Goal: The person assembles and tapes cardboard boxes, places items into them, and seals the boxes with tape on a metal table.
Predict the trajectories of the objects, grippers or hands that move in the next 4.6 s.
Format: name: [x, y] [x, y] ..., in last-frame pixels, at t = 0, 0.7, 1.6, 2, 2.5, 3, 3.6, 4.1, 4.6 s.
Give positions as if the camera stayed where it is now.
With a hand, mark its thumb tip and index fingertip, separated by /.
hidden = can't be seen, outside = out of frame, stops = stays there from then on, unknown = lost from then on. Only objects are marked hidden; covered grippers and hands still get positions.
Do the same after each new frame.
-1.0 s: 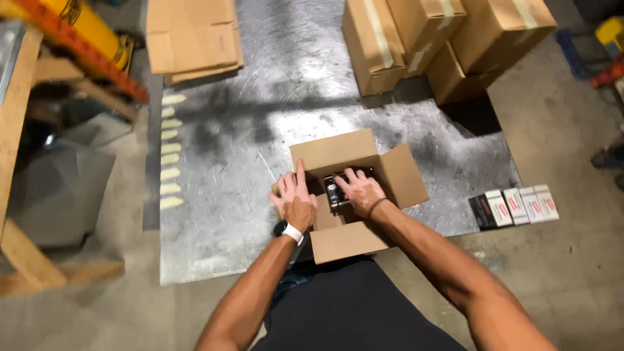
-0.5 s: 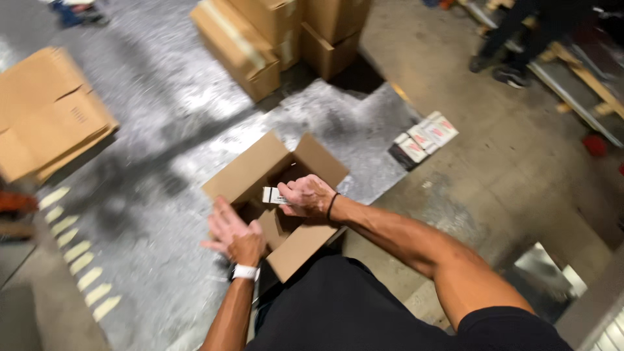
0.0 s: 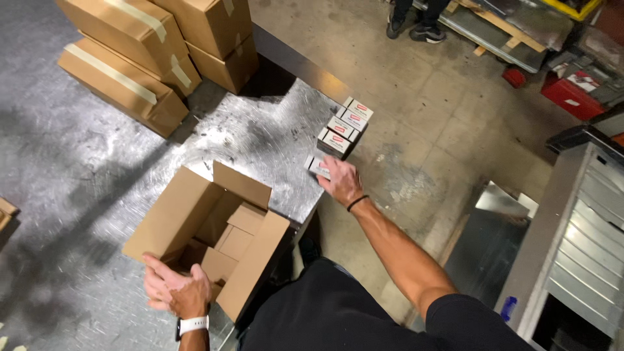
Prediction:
small black and white product box: [318, 167] [321, 156] [327, 154] stops
brown cardboard box: [215, 239] [216, 244] [204, 251] [218, 244] [212, 251] [208, 252] [204, 255] [203, 248] [203, 248]
strip of masking tape: hidden hidden [185, 258] [204, 249] [196, 259] [188, 258] [262, 172] [207, 311] outside
left hand: [193, 272]/[143, 259] [174, 270]/[132, 271] [174, 292]/[143, 296] [179, 287]/[176, 285] [152, 311]/[159, 307] [158, 300]/[129, 294] [193, 284]/[158, 271] [225, 308]/[209, 286] outside
right hand: [320, 171]/[325, 159] [316, 172]/[326, 160] [227, 222]/[232, 214] [233, 235]/[232, 203] [223, 239]/[199, 205] [165, 288]/[161, 284] [296, 132]/[288, 129] [215, 298]/[211, 296] outside

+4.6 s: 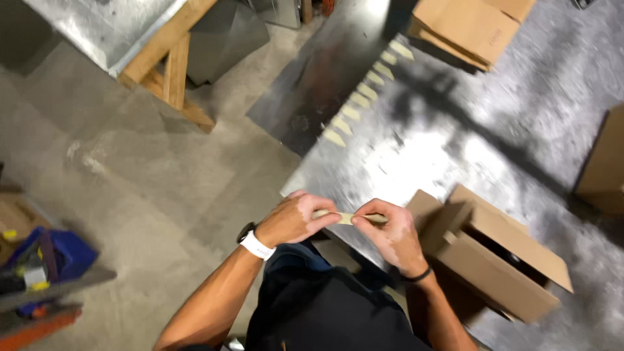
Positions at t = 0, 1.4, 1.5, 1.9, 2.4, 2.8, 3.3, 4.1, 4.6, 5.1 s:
brown cardboard box: [487, 258] [487, 258] [487, 258] [487, 258] [483, 249] [494, 266] [542, 302] [455, 227] [520, 93] outside
strip of masking tape: [345, 218] [322, 146] [323, 143] [331, 145] [331, 145] [331, 145] [331, 145] [331, 145] [331, 145] hidden
left hand: [338, 217]/[335, 219] [320, 148]/[306, 139] [323, 143]/[308, 134] [348, 157]/[342, 130] [481, 192]/[478, 188] [509, 245]/[493, 187] [533, 336]/[521, 299] [456, 283]/[465, 264] [433, 150]/[444, 151] [469, 52]/[456, 52]
right hand: [352, 220]/[354, 213] [331, 149]/[349, 165] [332, 149]/[351, 166] [386, 194]/[388, 216] [486, 303]/[504, 301] [483, 303]/[501, 284] [607, 336]/[602, 301] [449, 280]/[444, 289] [501, 195]/[493, 203] [464, 279]/[456, 277]

